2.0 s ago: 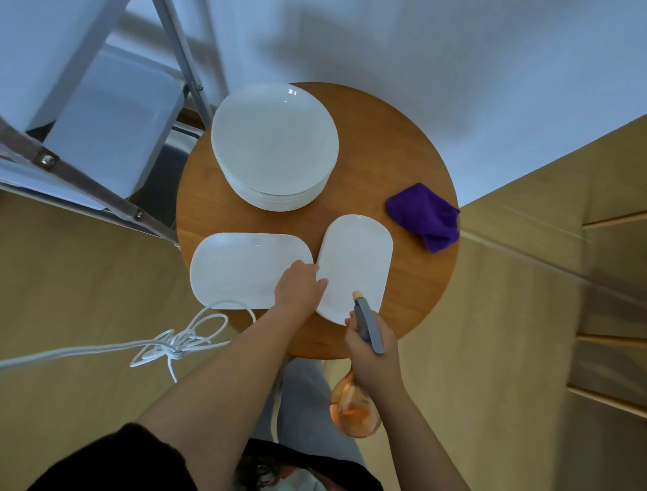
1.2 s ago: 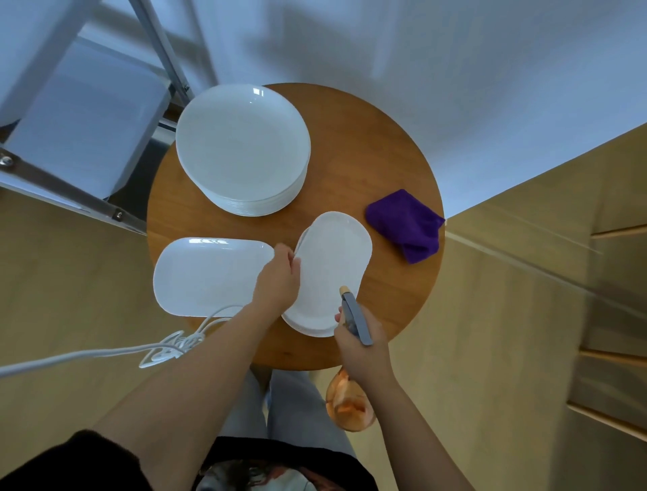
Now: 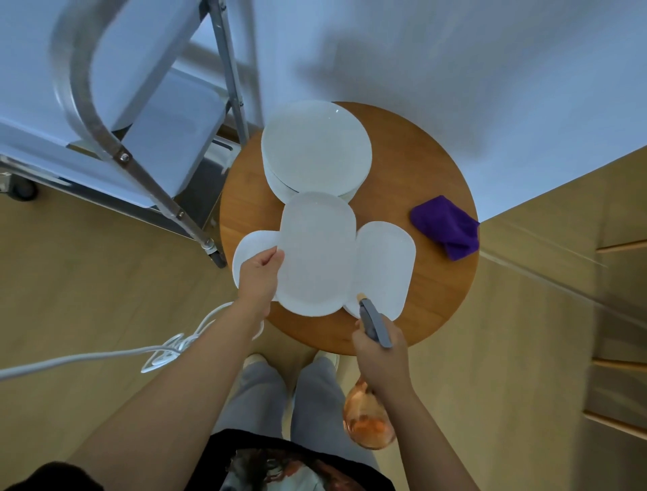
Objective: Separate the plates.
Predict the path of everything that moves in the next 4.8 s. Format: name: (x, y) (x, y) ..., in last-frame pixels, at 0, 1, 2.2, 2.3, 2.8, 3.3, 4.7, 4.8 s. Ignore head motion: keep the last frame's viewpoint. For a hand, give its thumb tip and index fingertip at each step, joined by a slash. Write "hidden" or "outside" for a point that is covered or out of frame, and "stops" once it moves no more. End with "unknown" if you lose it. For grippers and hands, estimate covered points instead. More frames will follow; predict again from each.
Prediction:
orange spray bottle with grey trigger: (371, 383) (351, 372) (415, 338) (418, 339) (419, 338) (416, 345) (355, 360) (360, 359)
white oblong plate: (316, 254) (289, 265) (286, 266) (286, 266) (286, 266) (286, 266) hidden hidden
white oblong plate: (381, 271) (381, 271) (381, 271) (382, 273) (389, 264) (389, 250) (290, 266) (291, 267)
left hand: (277, 249)/(285, 244) (291, 298)/(294, 303) (348, 264)/(346, 256) (349, 262)/(344, 249) (367, 240)/(360, 237) (358, 233)/(361, 230) (288, 297)/(286, 296) (287, 300)/(290, 305)
right hand: (358, 329)/(361, 336) (339, 318)/(338, 318) (394, 291)/(398, 290) (396, 291)/(401, 290) (402, 290)/(408, 292) (405, 296)/(412, 296) (351, 308)/(351, 314) (356, 307)/(355, 311)

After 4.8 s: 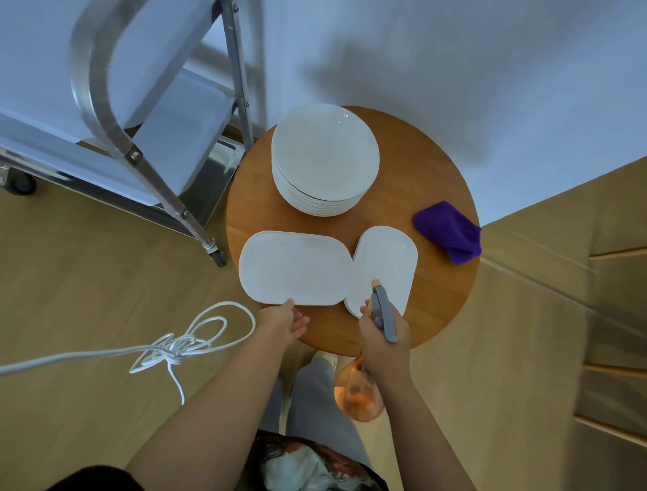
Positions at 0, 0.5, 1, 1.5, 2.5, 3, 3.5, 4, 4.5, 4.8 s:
orange spray bottle with grey trigger: (367, 360) (403, 359) (429, 335) (428, 330) (383, 390) (355, 371) (365, 374) (403, 364) (426, 328) (434, 322)
white oblong plate: (381, 274) (381, 274) (378, 276) (388, 268) (333, 255) (295, 271) (293, 265) stops
left hand: (293, 301)/(295, 306) (380, 276)/(375, 276) (355, 258)/(349, 252) (373, 240)/(366, 238) (300, 261)/(296, 256) (278, 294)/(270, 289) (285, 294)/(296, 303) (368, 276)/(364, 279) (357, 262)/(349, 249) (349, 261)/(347, 249)
right hand: (363, 309)/(363, 313) (400, 310)/(401, 312) (416, 298)/(420, 296) (414, 292)/(418, 289) (378, 339)/(388, 352) (350, 322)/(350, 327) (363, 330)/(364, 335) (399, 323)/(401, 324) (408, 291)/(413, 284) (415, 289)/(425, 284)

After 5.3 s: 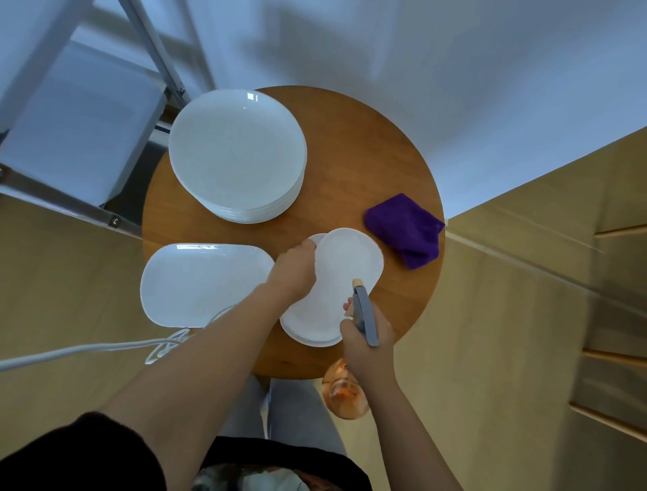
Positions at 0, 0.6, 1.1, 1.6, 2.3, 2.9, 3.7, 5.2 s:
orange spray bottle with grey trigger: (352, 359) (296, 412) (258, 418) (262, 424) (337, 395) (376, 360) (332, 406) (259, 423)
white oblong plate: (333, 284) (274, 257) (203, 286) (213, 289) (210, 285) (210, 285) (210, 285) hidden
white oblong plate: hidden (327, 291) (327, 291) (327, 291) (327, 291) (344, 295) (313, 258) (213, 283)
left hand: (311, 258)/(313, 249) (236, 261)/(239, 252) (173, 307)/(174, 301) (200, 323)/(207, 323) (319, 281)/(311, 269) (317, 277)/(311, 275) (281, 249)/(291, 246) (195, 315)/(215, 329)
right hand: (343, 314)/(346, 305) (288, 349)/(284, 357) (260, 354)/(256, 372) (261, 361)/(256, 374) (332, 341)/(334, 348) (360, 314)/(363, 308) (323, 352)/(328, 367) (267, 372)/(260, 392)

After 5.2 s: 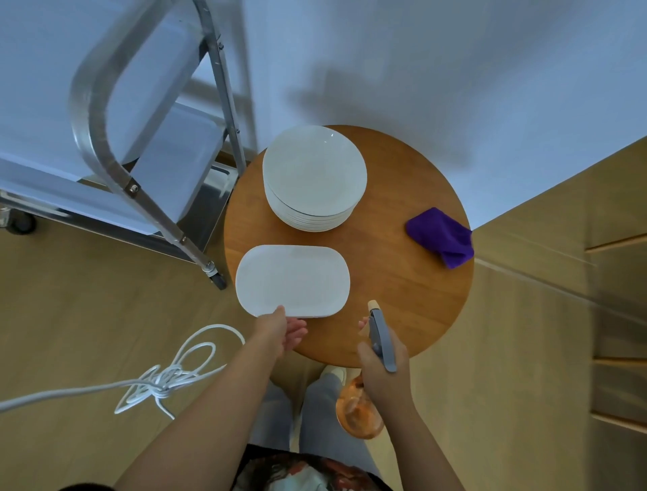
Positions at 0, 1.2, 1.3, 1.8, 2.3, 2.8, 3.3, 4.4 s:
orange spray bottle with grey trigger: (368, 380) (378, 240) (375, 239) (375, 271) (397, 258) (462, 237) (467, 232) (405, 246)
round white plate: (315, 171) (318, 169) (317, 170) (313, 163) (349, 157) (426, 153) (403, 168) (417, 151)
left hand: (282, 307)/(296, 320) (284, 191)/(288, 196) (286, 191)/(281, 191) (286, 195)/(275, 185) (316, 189)/(300, 175) (403, 187)/(387, 179) (391, 201)/(372, 197) (289, 198)/(273, 205)
right hand: (363, 342)/(370, 350) (355, 207)/(358, 205) (354, 205)/(356, 202) (352, 231)/(355, 232) (387, 215)/(391, 218) (451, 211)/(456, 207) (448, 212)/(456, 201) (372, 217)/(381, 215)

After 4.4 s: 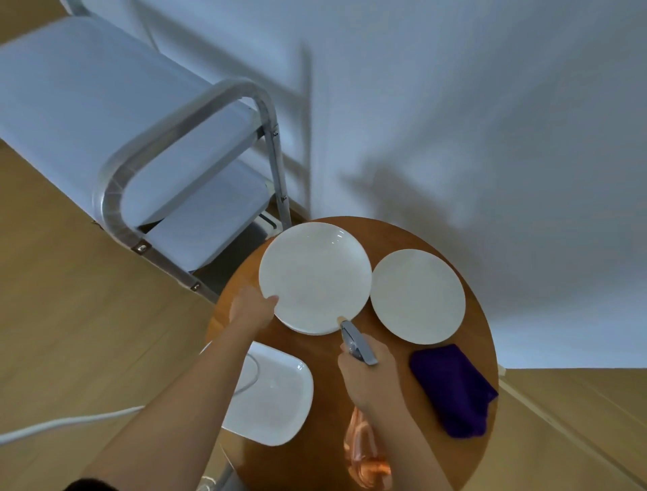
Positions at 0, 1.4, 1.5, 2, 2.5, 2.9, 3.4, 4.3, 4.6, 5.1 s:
orange spray bottle with grey trigger: (365, 411) (435, 442) (449, 442) (468, 431) (457, 418) (414, 402) (356, 405) (329, 389) (330, 388) (356, 385)
round white plate: (315, 277) (413, 301) (426, 305) (422, 295) stops
round white plate: hidden (314, 278) (314, 278) (314, 278) (314, 278) (314, 278) (314, 278) (315, 278) (313, 273) (337, 267)
left hand: (277, 293)/(263, 293) (371, 320)/(362, 303) (386, 327)/(375, 308) (396, 325)/(382, 311) (390, 319)/(388, 315) (315, 282)/(306, 275) (272, 288)/(267, 296) (270, 289)/(266, 279) (268, 277)/(249, 257) (296, 294)/(289, 272)
right hand: (344, 354)/(349, 361) (431, 393)/(437, 395) (441, 394)/(448, 390) (453, 384)/(465, 371) (441, 373)/(450, 358) (390, 357)/(402, 348) (340, 361)/(339, 358) (317, 344)/(315, 346) (319, 343)/(316, 346) (344, 332)/(347, 339)

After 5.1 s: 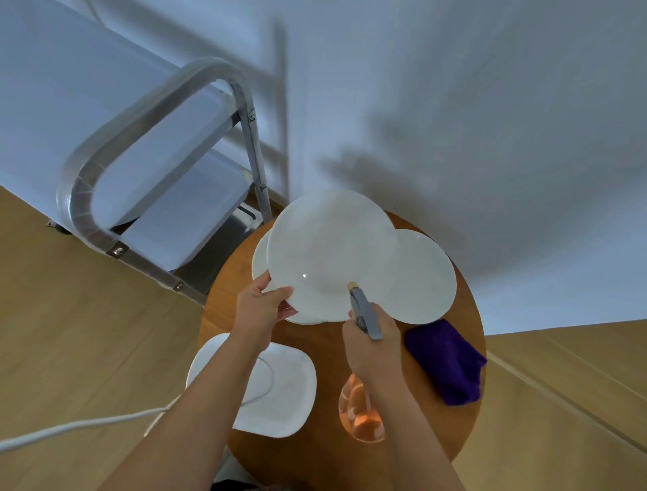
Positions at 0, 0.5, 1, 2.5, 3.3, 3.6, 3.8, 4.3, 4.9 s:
orange spray bottle with grey trigger: (364, 371) (425, 402) (468, 408) (410, 382) (341, 371) (334, 373) (339, 384) (390, 402) (454, 407)
round white plate: (333, 255) (365, 254) (421, 284) (411, 275) (411, 275) (411, 275) (411, 275) (411, 275) hidden
round white plate: hidden (301, 269) (301, 269) (301, 269) (305, 268) (305, 268) (313, 265) (337, 260) (404, 279)
left hand: (293, 286)/(283, 264) (327, 284)/(319, 262) (388, 305)/(377, 286) (273, 282)/(236, 275) (264, 279)/(260, 267) (265, 293)/(261, 278) (275, 291)/(271, 276) (302, 292)/(295, 271) (378, 305)/(366, 292)
right hand: (347, 320)/(352, 326) (411, 346)/(416, 354) (447, 357)/(455, 351) (386, 340)/(394, 336) (336, 324)/(337, 330) (326, 321)/(325, 331) (328, 331)/(327, 341) (385, 354)/(392, 361) (440, 359)/(455, 356)

